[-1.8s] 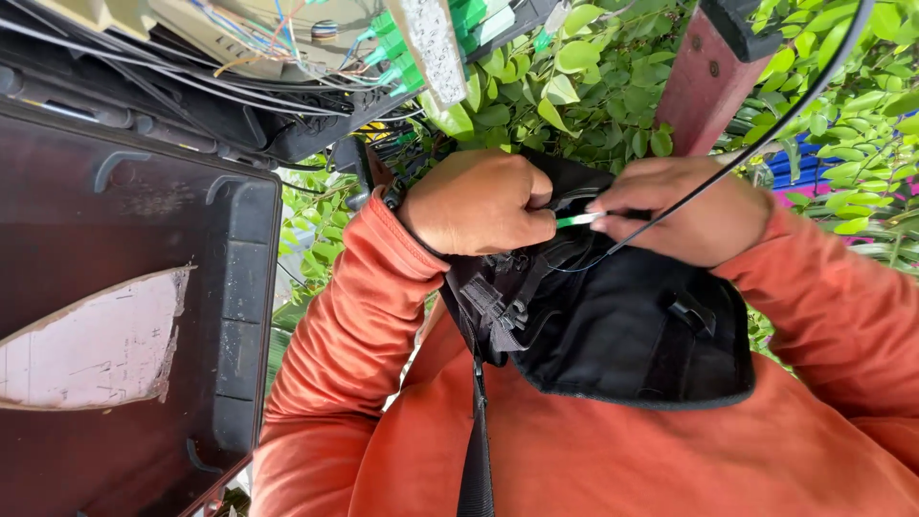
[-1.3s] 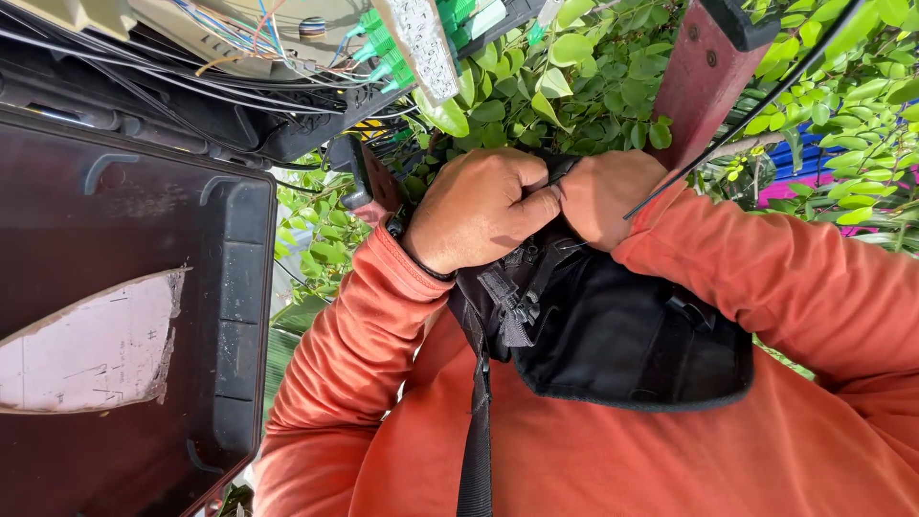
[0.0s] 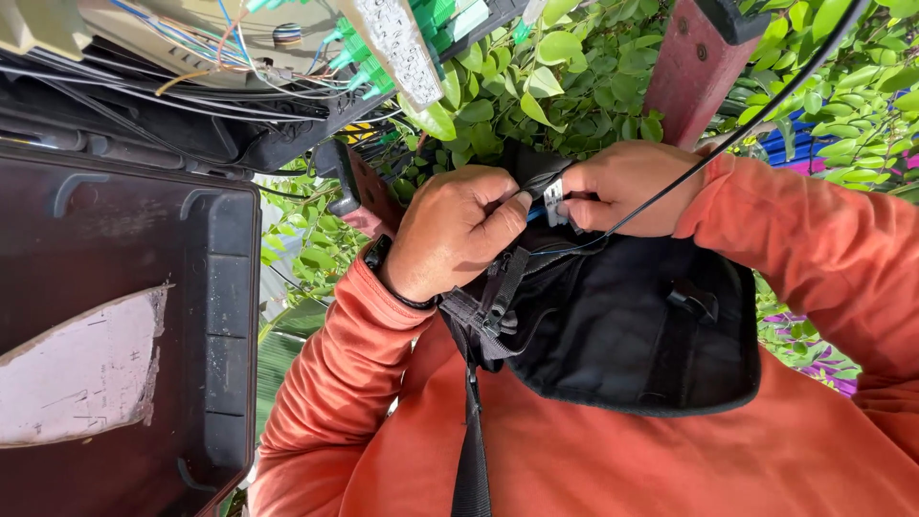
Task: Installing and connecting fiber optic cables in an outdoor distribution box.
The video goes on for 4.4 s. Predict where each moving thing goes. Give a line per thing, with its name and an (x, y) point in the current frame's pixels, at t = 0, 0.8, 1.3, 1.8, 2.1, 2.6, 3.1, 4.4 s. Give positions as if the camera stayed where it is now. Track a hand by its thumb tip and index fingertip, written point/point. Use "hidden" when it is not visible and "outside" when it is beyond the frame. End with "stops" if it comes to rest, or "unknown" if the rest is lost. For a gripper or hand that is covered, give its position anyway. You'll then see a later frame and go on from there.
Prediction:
left hand: (526, 202)/(502, 211) (535, 214)/(507, 222) (530, 212)/(501, 227) (544, 217)/(515, 232) (538, 215)/(510, 227) (533, 212)/(507, 227) (535, 214)/(507, 228) (566, 216)/(536, 226)
right hand: (575, 213)/(574, 207) (588, 234)/(554, 199) (646, 193)/(580, 186) (600, 247)/(549, 231) (604, 246)/(535, 229) (609, 214)/(570, 191) (619, 215)/(593, 193) (591, 207)/(608, 203)

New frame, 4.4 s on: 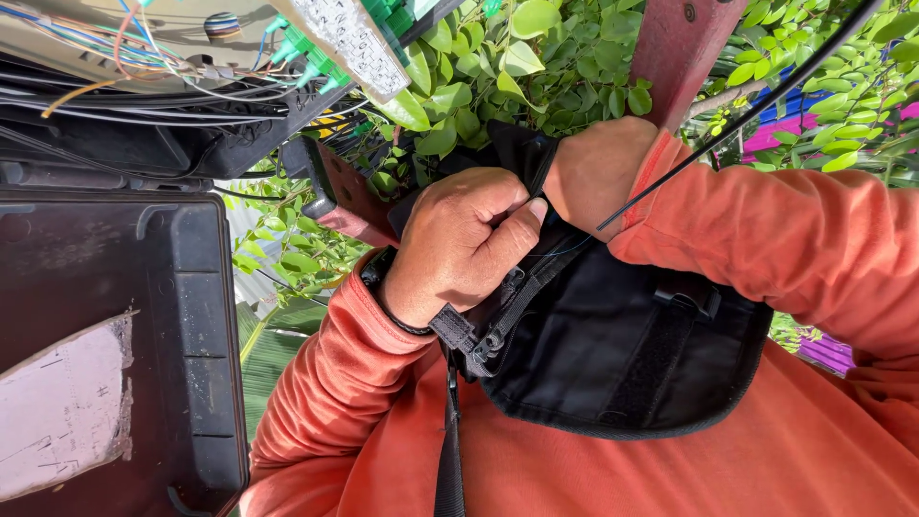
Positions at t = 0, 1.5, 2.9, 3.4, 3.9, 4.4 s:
green and white fiber connector: hidden (550, 217) (666, 119) outside outside outside
left hand: (540, 211)/(509, 223) (500, 219)/(489, 235) (319, 215)/(316, 224) (292, 201)/(295, 203) (298, 197)/(299, 205) (300, 196)/(300, 204)
right hand: (569, 194)/(585, 189) (551, 237)/(540, 216) (658, 110)/(648, 121) outside outside outside

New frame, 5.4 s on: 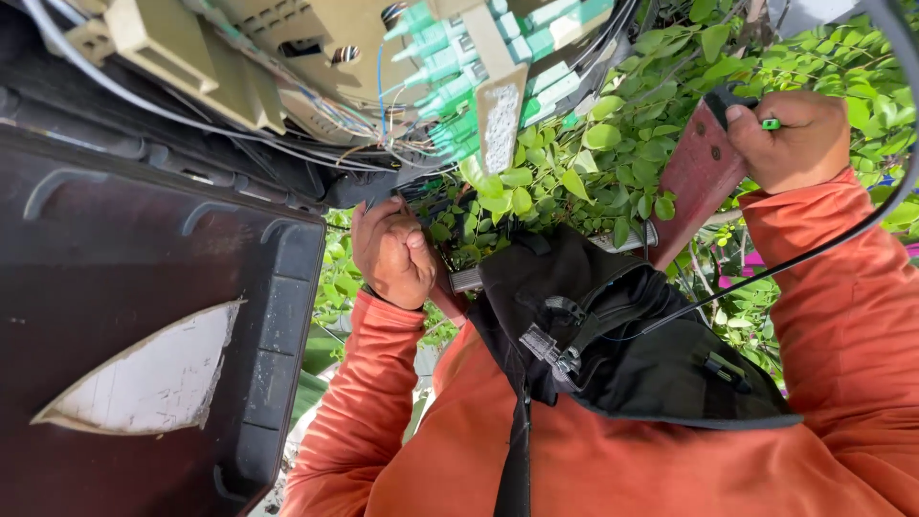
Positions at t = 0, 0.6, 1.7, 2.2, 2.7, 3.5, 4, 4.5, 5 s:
green and white fiber connector: (771, 125) (804, 117) (821, 228) (710, 192) (587, 198) (552, 196) (519, 145) (514, 186) (568, 171)
orange plastic fiber tool: hidden hidden (723, 288) (629, 281) (590, 298) (570, 206) (558, 151) (563, 214) (601, 223)
black fiber drop cable: (818, 250) (818, 250) (805, 212) (688, 188) (568, 166) (625, 186) (617, 177) (599, 181) (570, 174)
left hand: (416, 225)/(414, 230) (468, 245)/(462, 240) (463, 289)/(475, 293) (537, 278)/(532, 225) (517, 291)/(519, 275) (416, 251)/(421, 242) (421, 264)/(423, 255) (443, 256)/(446, 244) (435, 279)/(429, 265)
right hand: (743, 122)/(756, 142) (776, 120)/(792, 142) (779, 235)/(741, 241) (696, 191)/(657, 212) (568, 193)/(527, 194) (550, 218)/(533, 192) (516, 154)/(525, 133) (526, 197)/(537, 179) (577, 181)/(567, 165)

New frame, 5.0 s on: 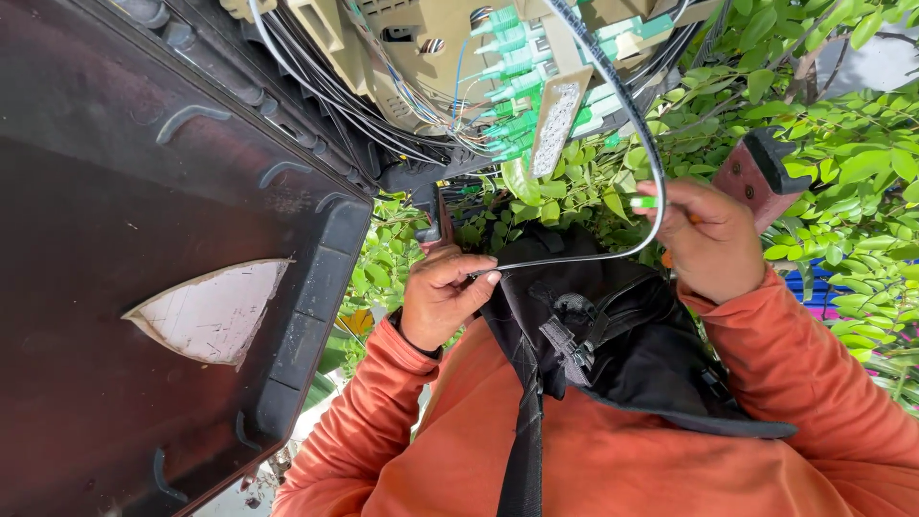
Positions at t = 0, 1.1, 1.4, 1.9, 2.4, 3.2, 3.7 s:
green and white fiber connector: (645, 203) (669, 311) (508, 318) (462, 293) (553, 278) (914, 226) (814, 275)
orange plastic fiber tool: (668, 258) hidden hidden hidden hidden (815, 281) hidden
black fiber drop cable: (659, 201) (612, 141) (428, 168) (347, 162) (385, 181) (396, 190) (389, 192)
left hand: (494, 277)/(492, 263) (484, 276)/(484, 259) (452, 280)/(438, 247) (481, 295)/(490, 286) (416, 231)/(442, 236) (442, 242)/(463, 234) (442, 246)/(462, 242)
right hand: (652, 213)/(646, 196) (634, 283)/(584, 270) (536, 312)/(509, 301) (474, 289)/(451, 288) (570, 276)/(550, 264) (907, 248)/(860, 249) (797, 240)/(793, 267)

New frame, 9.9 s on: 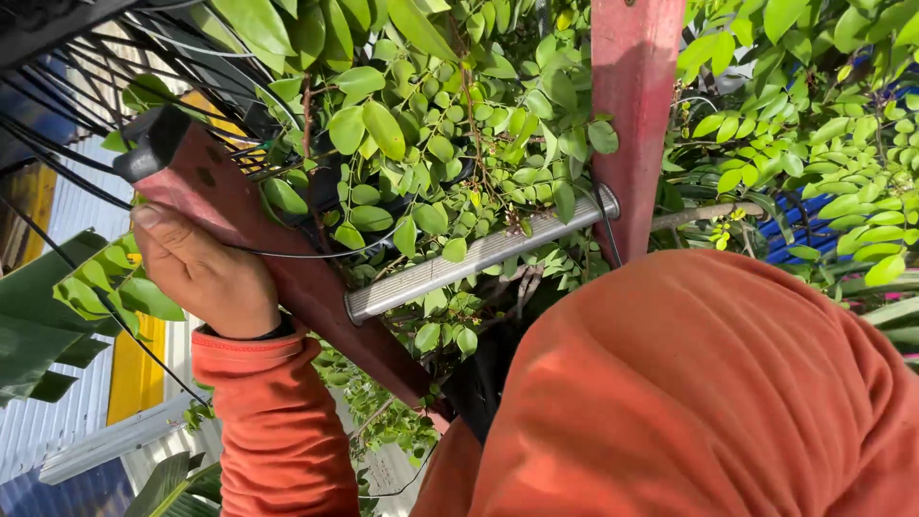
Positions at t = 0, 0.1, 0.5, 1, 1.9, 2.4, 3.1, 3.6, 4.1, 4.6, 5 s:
green and white fiber connector: hidden hidden (459, 283) (517, 285) (389, 200) (405, 195) (424, 189) (416, 198) (406, 209) stops
orange plastic fiber tool: hidden hidden (494, 354) (474, 308) hidden hidden hidden hidden (529, 271) (611, 426) (532, 290)
black fiber drop cable: (302, 256) (315, 261) (311, 307) (357, 253) (350, 208) (354, 202) (360, 208) (359, 211) (361, 216) (361, 209) (347, 200)
left hand: (165, 214)/(212, 214) (161, 217)/(213, 218) (180, 272)/(254, 285) (277, 276)/(296, 269) (347, 237)/(332, 230) (345, 237)/(332, 228) (348, 239)/(334, 232) (348, 238)/(334, 231) (350, 243)/(336, 235) (346, 243)/(337, 231) (343, 235)/(330, 228)

